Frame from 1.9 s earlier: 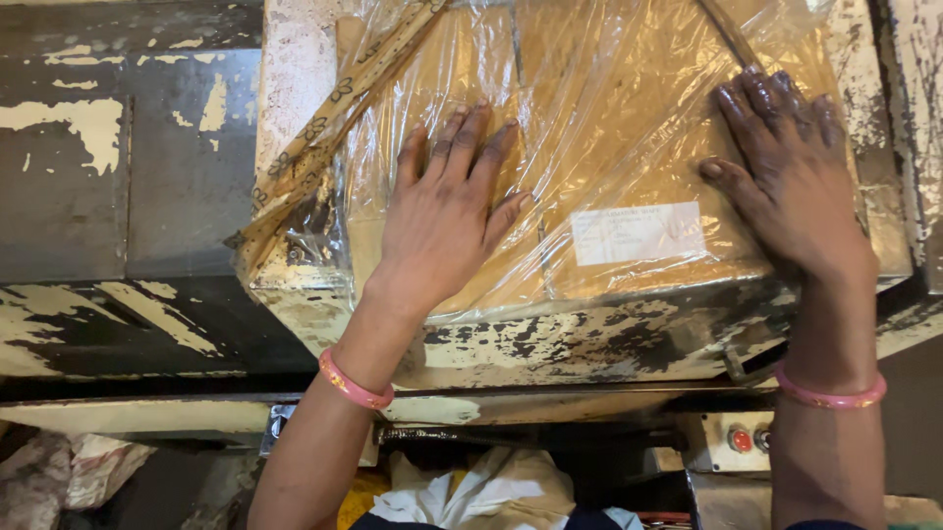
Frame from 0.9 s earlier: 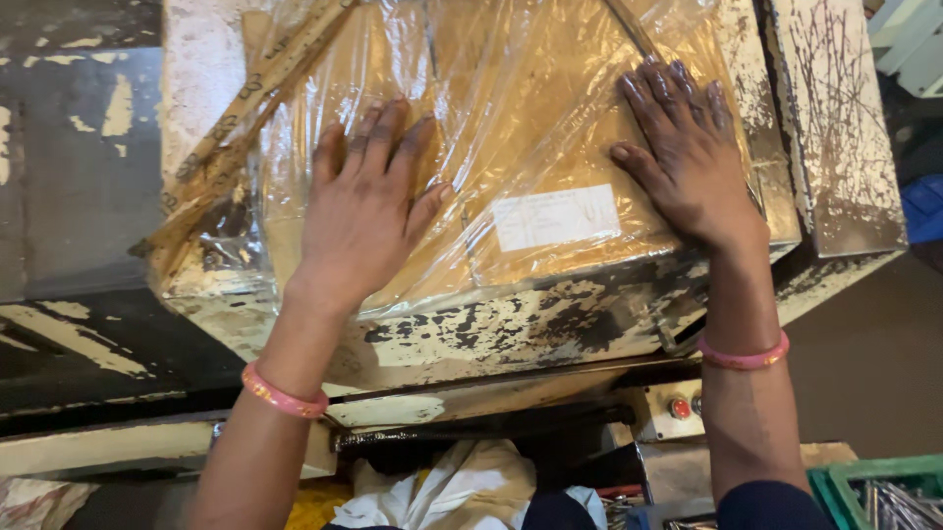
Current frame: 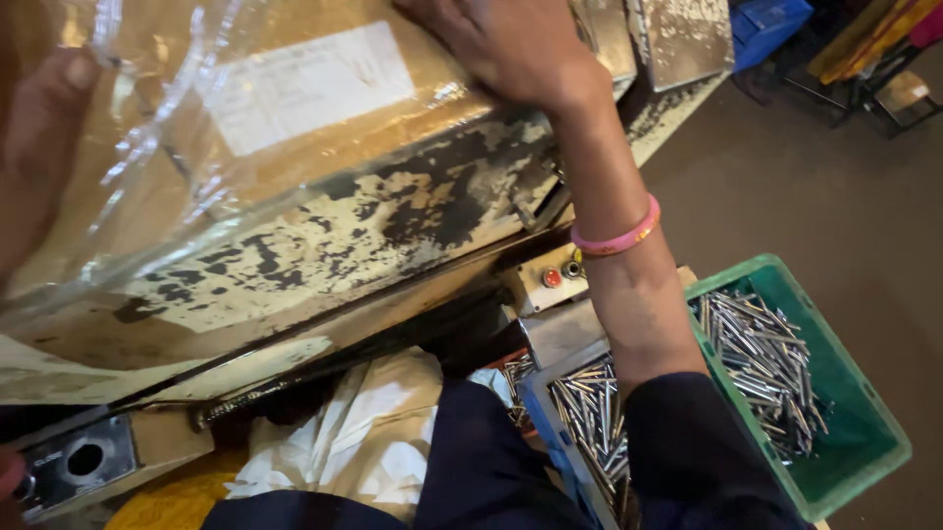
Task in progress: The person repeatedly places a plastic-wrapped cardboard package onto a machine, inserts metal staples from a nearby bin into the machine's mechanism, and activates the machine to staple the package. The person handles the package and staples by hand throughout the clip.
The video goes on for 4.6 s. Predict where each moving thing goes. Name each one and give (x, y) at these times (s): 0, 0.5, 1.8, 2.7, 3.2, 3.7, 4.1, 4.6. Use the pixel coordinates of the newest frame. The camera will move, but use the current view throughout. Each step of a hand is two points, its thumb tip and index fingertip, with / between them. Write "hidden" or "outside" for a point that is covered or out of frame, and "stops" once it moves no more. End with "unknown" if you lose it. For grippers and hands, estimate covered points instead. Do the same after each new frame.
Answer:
sliding machine door topped with plastic-wrapped cardboard: (265, 37) (265, 37) (265, 37) outside outside outside outside outside
small steel shaft: hidden hidden hidden hidden outside outside (347, 18) (329, 22)
small steel shaft: hidden hidden (629, 380) (652, 280) (424, 43) outside outside outside

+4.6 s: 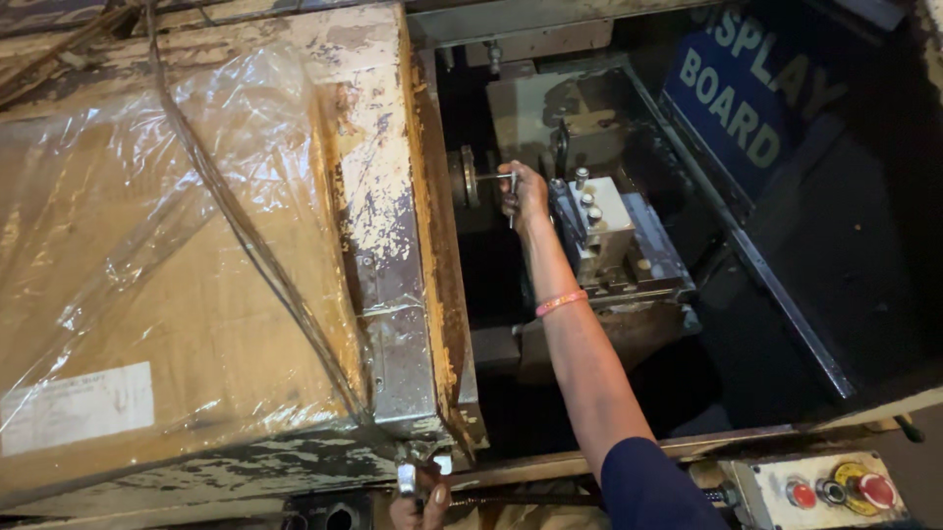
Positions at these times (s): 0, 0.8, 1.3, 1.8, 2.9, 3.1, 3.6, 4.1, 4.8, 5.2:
sliding machine door topped with plastic-wrapped cardboard: (96, 317) (70, 329) (40, 353) (40, 353) (40, 353) (45, 347) (269, 360) (358, 340) (469, 268) (462, 281)
small steel shaft: (513, 197) hidden hidden hidden hidden hidden hidden hidden outside hidden
small steel shaft: (494, 177) (456, 182) hidden hidden (451, 215) (451, 215) (451, 215) hidden hidden hidden
left hand: (441, 489)/(438, 482) (438, 489)/(434, 484) outside outside (368, 529)/(341, 501) (428, 512)/(387, 472) (409, 492)/(339, 466) outside/(566, 469) (743, 523)/(732, 438) outside/(705, 478)
right hand: (518, 165)/(504, 172) (476, 169)/(476, 175) (474, 181)/(465, 187) (468, 175)/(462, 187) (469, 200)/(478, 208) (492, 257)/(500, 261) (738, 493)/(737, 480) outside/(766, 518) outside outside

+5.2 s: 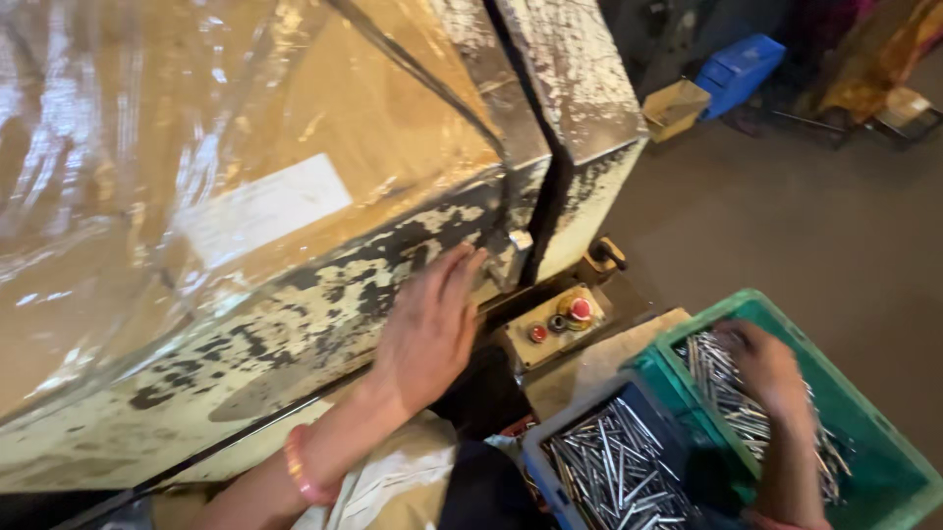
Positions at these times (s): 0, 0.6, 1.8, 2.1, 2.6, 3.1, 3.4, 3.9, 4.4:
left hand: (470, 306)/(470, 250) (142, 243)/(43, 185) (109, 241)/(15, 169) (109, 237)/(20, 171) (120, 238)/(25, 172) (111, 241)/(16, 175) stops
right hand: (728, 340)/(721, 324) (425, 147)/(413, 85) (340, 106)/(350, 54) stops

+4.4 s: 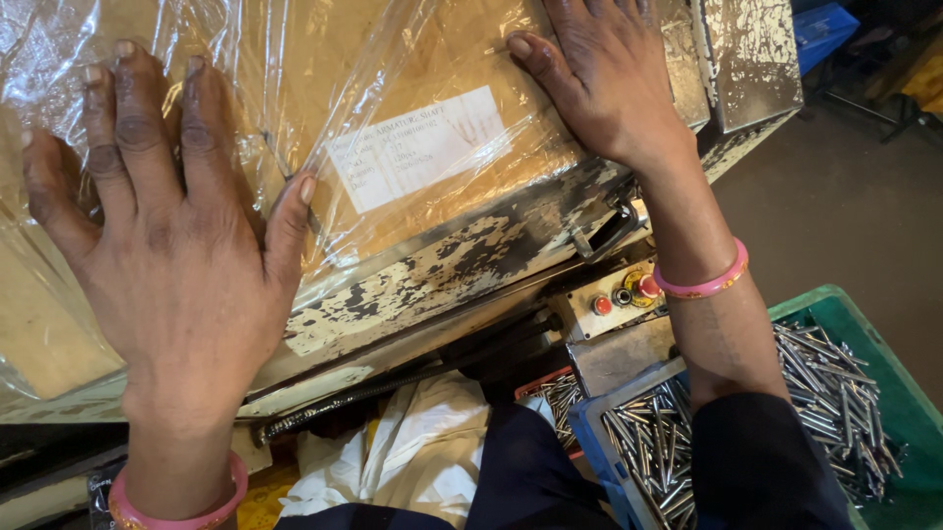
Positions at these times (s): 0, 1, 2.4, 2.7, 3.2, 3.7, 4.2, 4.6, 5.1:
sliding machine door topped with plastic-wrapped cardboard: (379, 78) (379, 78) (379, 78) (379, 78) (379, 78) (375, 147) (342, 119) (150, 120) outside
small steel shaft: hidden hidden hidden hidden hidden (674, 421) (694, 389) (680, 281) (481, 134)
left hand: (296, 168)/(191, 76) (299, 172)/(194, 78) (301, 167)/(195, 70) (379, 203)/(316, 133) (608, 259)/(589, 230) (650, 221)/(633, 233) (619, 222)/(598, 231) (469, 284)/(461, 298) (436, 316)/(438, 343)

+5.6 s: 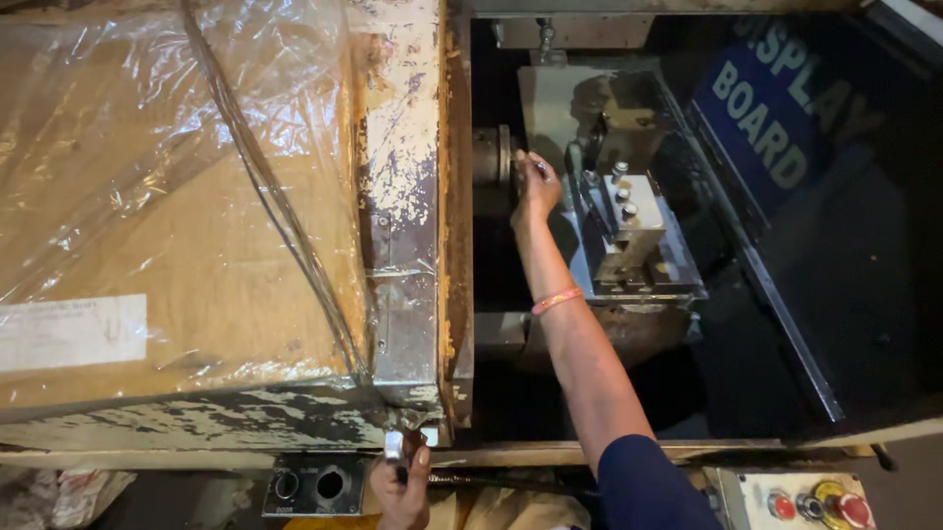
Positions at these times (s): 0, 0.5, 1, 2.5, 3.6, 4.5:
sliding machine door topped with plastic-wrapped cardboard: (88, 250) (90, 252) (74, 247) (73, 271) (73, 271) (293, 278)
small steel shaft: (538, 170) (541, 178) (514, 191) (512, 208) hidden hidden
small steel shaft: (536, 166) (531, 156) (510, 142) hidden (523, 175) hidden
left hand: (423, 450)/(420, 463) (416, 451)/(413, 449) (414, 445)/(406, 440) (300, 508)/(305, 502) (416, 517)/(394, 477) (527, 504)/(484, 440)
right hand: (525, 154)/(531, 151) (556, 161)/(548, 157) (522, 141)/(517, 140) (499, 156)/(501, 168) (524, 215)/(536, 230) outside/(750, 524)

